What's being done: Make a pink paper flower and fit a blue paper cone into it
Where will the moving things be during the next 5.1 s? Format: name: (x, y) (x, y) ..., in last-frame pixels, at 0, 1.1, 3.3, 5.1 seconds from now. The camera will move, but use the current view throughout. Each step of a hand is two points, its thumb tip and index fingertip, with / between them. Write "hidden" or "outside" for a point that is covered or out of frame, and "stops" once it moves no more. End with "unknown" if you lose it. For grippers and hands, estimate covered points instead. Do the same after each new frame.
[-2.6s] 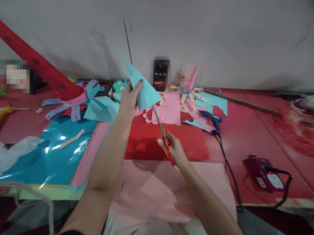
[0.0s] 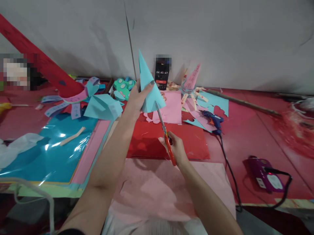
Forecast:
light blue paper cone: (150, 89) (146, 96) (144, 97) (144, 93)
left hand: (153, 81)/(152, 80) (145, 76)/(145, 79) (144, 75)/(143, 79) (145, 79)/(143, 78)
right hand: (157, 138)/(170, 143) (155, 143)/(161, 142) (155, 140)/(164, 144) (154, 141)/(164, 143)

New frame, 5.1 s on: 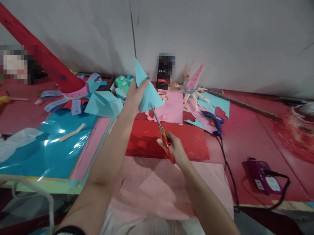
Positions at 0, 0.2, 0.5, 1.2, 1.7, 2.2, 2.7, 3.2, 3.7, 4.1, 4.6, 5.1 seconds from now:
light blue paper cone: (146, 91) (142, 89) (137, 86) (147, 92) (145, 89) (148, 91) (151, 89) (153, 88) (143, 84) (145, 84) (149, 87) (152, 88)
right hand: (155, 140)/(165, 142) (155, 141)/(164, 143) (156, 142)/(163, 142) (157, 140)/(166, 142) (156, 140)/(166, 142) (156, 140)/(167, 143) (157, 138)/(171, 143) (157, 138)/(169, 142) (159, 137)/(168, 142) (161, 135)/(169, 141) (158, 139)/(167, 143) (157, 138)/(169, 143)

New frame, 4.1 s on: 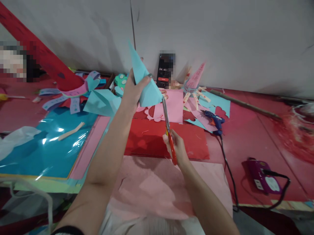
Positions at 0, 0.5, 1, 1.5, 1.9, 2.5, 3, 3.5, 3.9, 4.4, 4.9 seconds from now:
light blue paper cone: (145, 82) (149, 86) (152, 87) (152, 88) (148, 88) (156, 107) (157, 116) (156, 117) (157, 118) stops
scissors with red and yellow handles: (169, 131) (166, 132) (166, 133) (166, 132) (165, 132) (195, 121) (188, 124) (185, 125) (187, 125) (190, 124) (190, 124)
left hand: (150, 76)/(142, 60) (155, 79)/(151, 68) (159, 83)/(154, 69) (158, 83)/(153, 73) (153, 79)/(147, 70) (160, 99)/(155, 95) (159, 108)/(156, 106) (158, 109)/(155, 108) (160, 110)/(158, 106) (163, 113)/(159, 110) (164, 114)/(161, 110)
right hand: (161, 135)/(169, 140) (158, 138)/(167, 142) (157, 138)/(169, 142) (158, 137)/(167, 142) (157, 138)/(167, 142) (194, 127)/(198, 126) (191, 132)/(191, 128) (186, 132)/(189, 129) (190, 127)/(188, 129) (168, 131)/(166, 129) (166, 128)/(166, 128)

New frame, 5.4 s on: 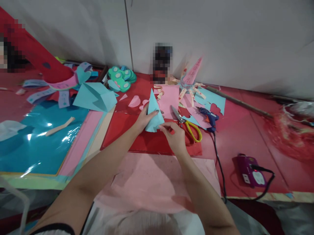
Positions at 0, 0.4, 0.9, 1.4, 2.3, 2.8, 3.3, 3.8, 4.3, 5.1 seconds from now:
light blue paper cone: (154, 116) (155, 115) (147, 110) (153, 114) (153, 111) (155, 108) (153, 107) (151, 108) (154, 109) (155, 109)
left hand: (160, 110)/(157, 105) (160, 110)/(158, 104) (146, 101)/(146, 97) (156, 106)/(153, 99) (154, 105)/(151, 97) (157, 107)/(153, 104) (156, 107)/(152, 101) (156, 107)/(151, 103) (160, 111)/(155, 104) (160, 110)/(156, 105)
right hand: (160, 127)/(160, 128) (160, 127)/(159, 128) (160, 127)/(161, 127) (158, 125)/(158, 127) (160, 118)/(162, 122) (163, 116)/(164, 119) (165, 114)/(167, 120) (166, 115)/(165, 117) (163, 116)/(163, 122) (163, 115)/(163, 123)

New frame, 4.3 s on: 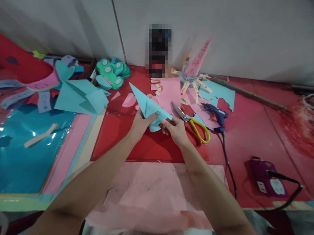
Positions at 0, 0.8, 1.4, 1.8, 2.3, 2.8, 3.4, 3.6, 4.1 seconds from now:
left hand: (158, 112)/(153, 102) (158, 111)/(154, 105) (158, 112)/(155, 107) (159, 113)/(154, 109) (157, 111)/(155, 112) (158, 111)/(156, 112) (153, 107)/(151, 102) (147, 103)/(149, 102) (155, 108)/(155, 102)
right hand: (161, 119)/(163, 124) (162, 118)/(163, 126) (164, 115)/(163, 124) (165, 115)/(165, 122) (165, 116)/(164, 122) (168, 114)/(167, 124) (155, 125)/(157, 128) (161, 121)/(157, 124) (161, 119)/(161, 126)

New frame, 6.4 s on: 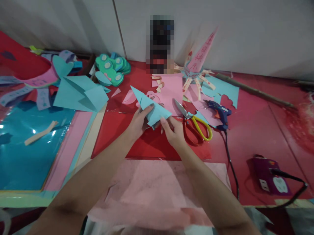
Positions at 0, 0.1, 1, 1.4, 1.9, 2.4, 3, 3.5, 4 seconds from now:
left hand: (155, 104)/(156, 100) (157, 106)/(158, 103) (163, 111)/(159, 112) (164, 111)/(159, 112) (161, 108)/(156, 111) (163, 110)/(158, 113) (163, 110)/(158, 114) (153, 103)/(153, 107) (154, 105)/(155, 102)
right hand: (160, 120)/(160, 128) (162, 118)/(160, 127) (159, 120)/(159, 131) (162, 117)/(160, 130) (163, 117)/(160, 127) (162, 116)/(160, 126) (164, 114)/(162, 128) (170, 113)/(162, 123) (167, 113)/(167, 122)

